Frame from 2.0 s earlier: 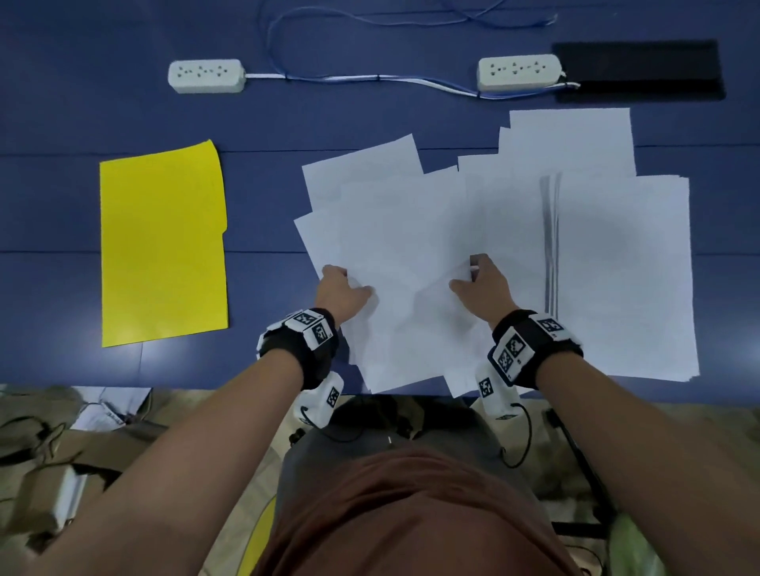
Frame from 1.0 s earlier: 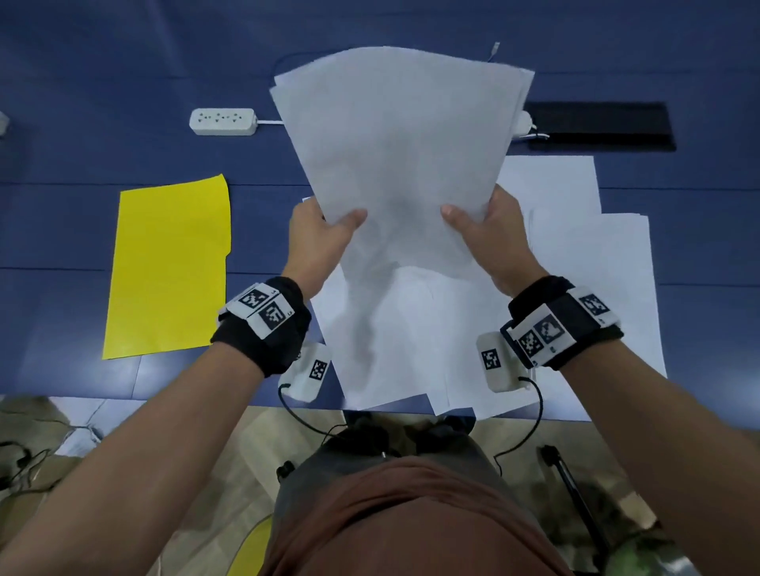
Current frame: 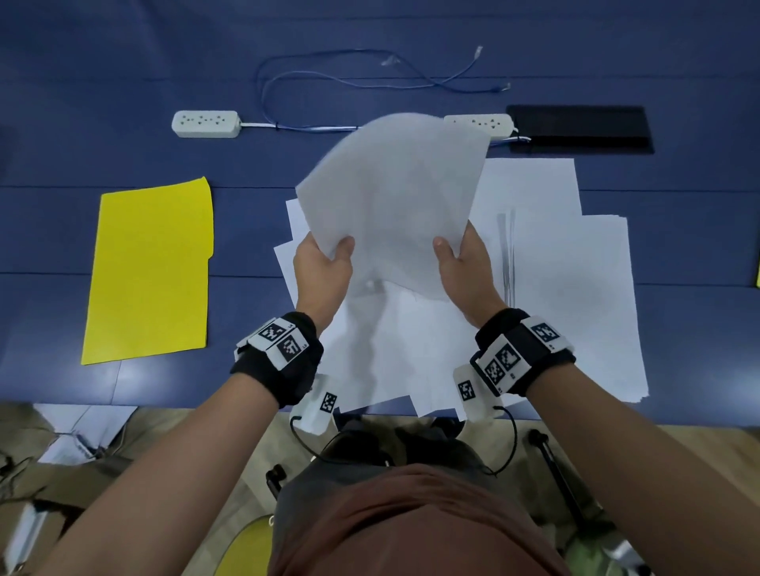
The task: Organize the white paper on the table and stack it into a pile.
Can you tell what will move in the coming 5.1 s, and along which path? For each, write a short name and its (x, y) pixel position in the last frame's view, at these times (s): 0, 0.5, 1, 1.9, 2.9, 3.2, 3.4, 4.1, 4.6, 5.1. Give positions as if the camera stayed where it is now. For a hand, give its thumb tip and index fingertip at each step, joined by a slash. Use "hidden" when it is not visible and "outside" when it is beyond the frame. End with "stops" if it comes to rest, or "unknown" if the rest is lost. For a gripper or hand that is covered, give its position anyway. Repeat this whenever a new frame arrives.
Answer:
thick stack of white paper: (576, 297) (576, 297) (571, 301) (563, 309) (590, 175) (563, 188) (546, 193) (537, 186) (646, 233) (657, 300)
bunch of white sheets: (398, 204) (450, 207) (572, 287) (566, 308) hidden hidden hidden hidden hidden hidden
left hand: (347, 239)/(343, 229) (401, 223)/(399, 203) (530, 277)/(519, 264) (548, 291)/(504, 281) (514, 199)/(517, 166) (502, 207)/(496, 183) (487, 215)/(479, 197) (473, 228)/(470, 208) (586, 252)/(581, 229) (610, 293)/(602, 284)
right hand: (442, 241)/(441, 218) (509, 236)/(506, 224) (622, 307)/(621, 292) (599, 304)/(613, 307) (613, 199)/(637, 188) (592, 213)/(606, 200) (577, 225)/(589, 212) (569, 236)/(572, 219) (697, 268)/(708, 251) (717, 320)/(724, 299)

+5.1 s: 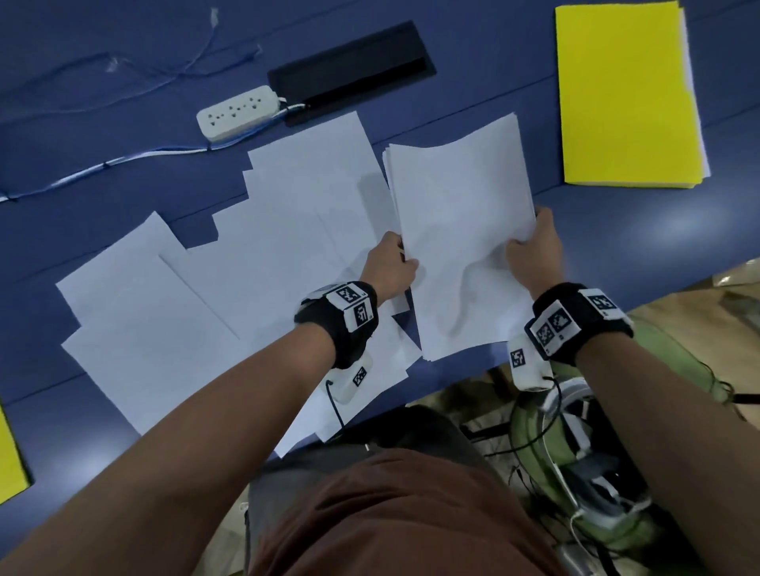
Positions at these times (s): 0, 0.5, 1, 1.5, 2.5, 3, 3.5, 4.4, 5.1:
thick stack of white paper: (465, 243) (468, 254) (483, 252) stops
bunch of white sheets: hidden hidden (224, 337) (224, 337) (230, 336) (301, 320) (326, 314) (242, 257) (264, 296)
left hand: (414, 258)/(407, 249) (419, 271)/(411, 258) (373, 257)/(368, 254) (199, 320)/(200, 316) (117, 371)/(86, 372) (208, 348)/(191, 341) (265, 339)/(238, 345) (132, 304)/(121, 329) (138, 328)/(124, 363)
right hand: (519, 245)/(523, 219) (517, 254)/(530, 218) (474, 250)/(484, 211) (332, 283)/(331, 262) (223, 333)/(233, 308) (312, 319)/(322, 288) (326, 321)/(361, 286) (269, 250)/(273, 246) (288, 279)/(279, 273)

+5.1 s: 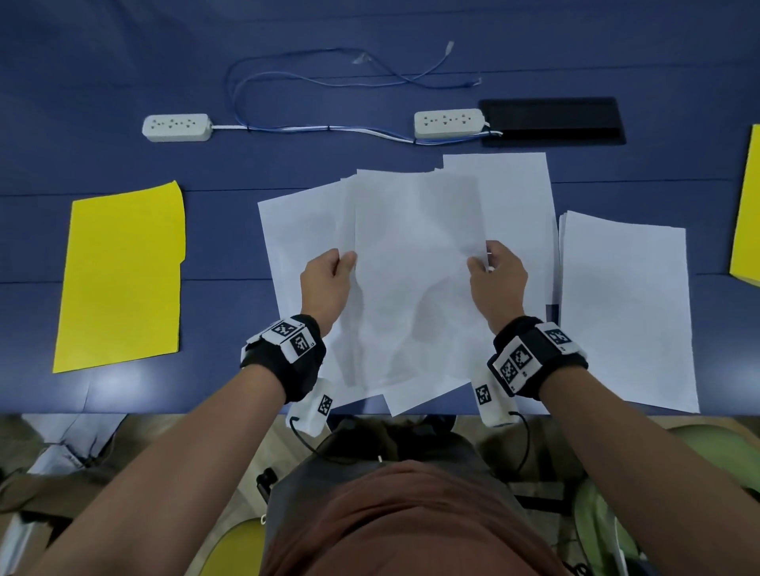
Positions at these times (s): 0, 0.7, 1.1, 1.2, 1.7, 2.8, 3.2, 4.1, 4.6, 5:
bunch of white sheets: (416, 273) (424, 194) (420, 180) (414, 180) (423, 180) (590, 256) (609, 295) (629, 300) hidden hidden
left hand: (350, 253)/(335, 275) (365, 239)/(360, 217) (362, 224)/(362, 199) (356, 224)/(356, 198) (359, 220)/(362, 195) (533, 249)/(525, 236) (552, 286)/(546, 281) (572, 301)/(558, 270) (482, 266)/(474, 260) (340, 286)/(333, 279)
right hand: (478, 260)/(471, 253) (466, 240)/(475, 213) (466, 225)/(469, 203) (469, 225)/(470, 205) (474, 229)/(473, 212) (653, 283)/(655, 262) (669, 313)/(674, 297) (674, 320)/(702, 296) (586, 288)/(591, 263) (472, 295)/(471, 276)

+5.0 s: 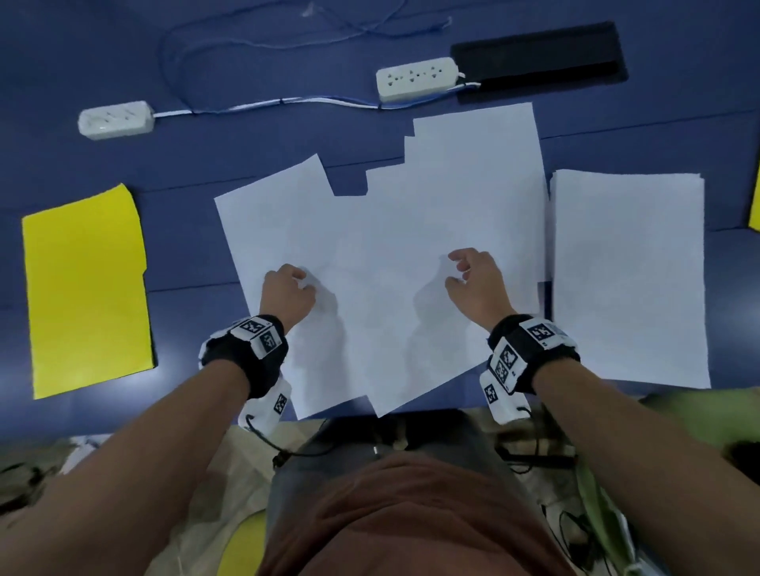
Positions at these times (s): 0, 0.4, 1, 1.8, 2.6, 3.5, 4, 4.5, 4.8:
bunch of white sheets: (309, 276) (315, 280) (323, 287) (294, 206) (302, 163) (316, 182) (311, 180) (379, 130) (477, 167)
left hand: (310, 285)/(303, 277) (287, 294)/(236, 287) (281, 310)/(273, 291) (263, 234)/(246, 225) (246, 230)/(250, 250) (261, 255)/(258, 271) (268, 257)/(256, 282) (302, 211)/(308, 216) (403, 205)/(397, 209)
right hand: (453, 281)/(451, 259) (399, 288)/(416, 260) (365, 301)/(382, 277) (340, 230)/(347, 219) (369, 218)/(363, 196) (380, 244)/(369, 229) (378, 241)/(366, 237) (446, 213)/(446, 219) (562, 220)/(555, 206)

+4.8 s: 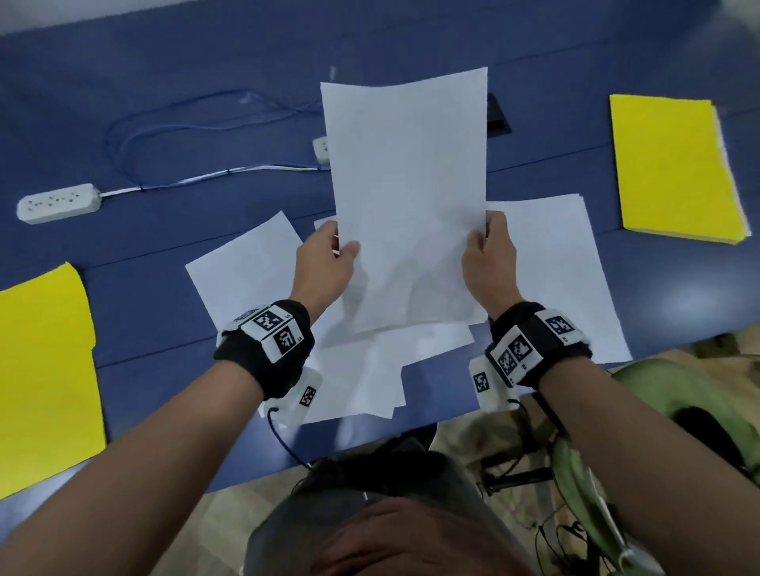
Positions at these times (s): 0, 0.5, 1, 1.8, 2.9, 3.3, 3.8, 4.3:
bunch of white sheets: (407, 204) (525, 252) (542, 270) hidden hidden hidden hidden hidden
bunch of white sheets: (418, 236) (418, 236) (418, 236) (418, 236) (348, 267) (326, 279) (326, 285) (337, 289)
left hand: (351, 240)/(346, 245) (475, 264)/(467, 265) (508, 283)/(504, 278) (390, 280)/(380, 276) (275, 323)/(236, 318) (275, 337)/(250, 316) (299, 316)/(264, 314) (311, 307)/(271, 307)
right hand: (481, 235)/(473, 226) (587, 267)/(589, 250) (605, 286)/(604, 267) (515, 281)/(513, 258) (333, 344)/(335, 310) (347, 315)/(358, 281) (357, 352)/(361, 300) (378, 323)/(389, 284)

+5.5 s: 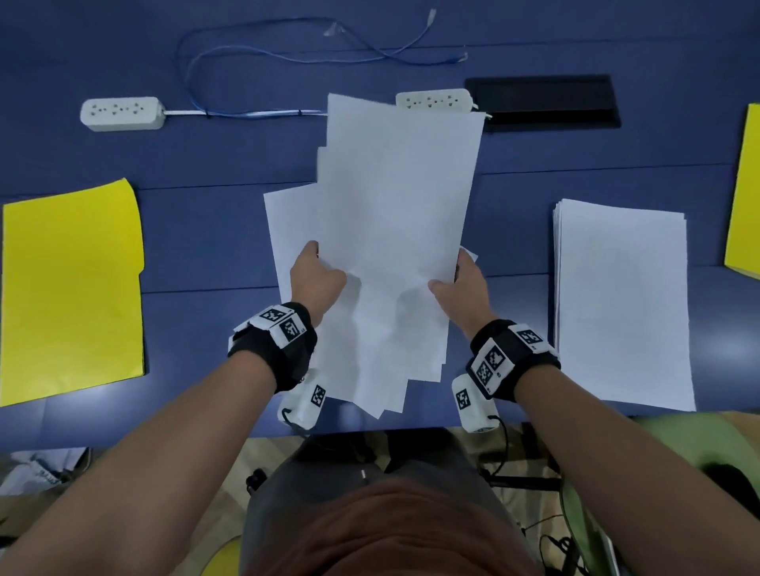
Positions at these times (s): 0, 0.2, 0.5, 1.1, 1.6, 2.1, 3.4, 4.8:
bunch of white sheets: (395, 226) (386, 160) (369, 138) (365, 165) (370, 156) (370, 171) (444, 173) (620, 298)
left hand: (335, 278)/(333, 263) (324, 243)/(328, 224) (314, 207)/(297, 220) (317, 184)/(313, 169) (310, 175)/(306, 159) (307, 195)/(308, 182) (372, 200)/(367, 212) (577, 292)/(576, 285)
right hand: (437, 284)/(437, 264) (425, 241)/(431, 213) (426, 189)/(431, 171) (423, 184)/(423, 163) (425, 169)/(427, 149) (426, 195)/(428, 170) (512, 217)/(504, 204) (685, 330)/(681, 303)

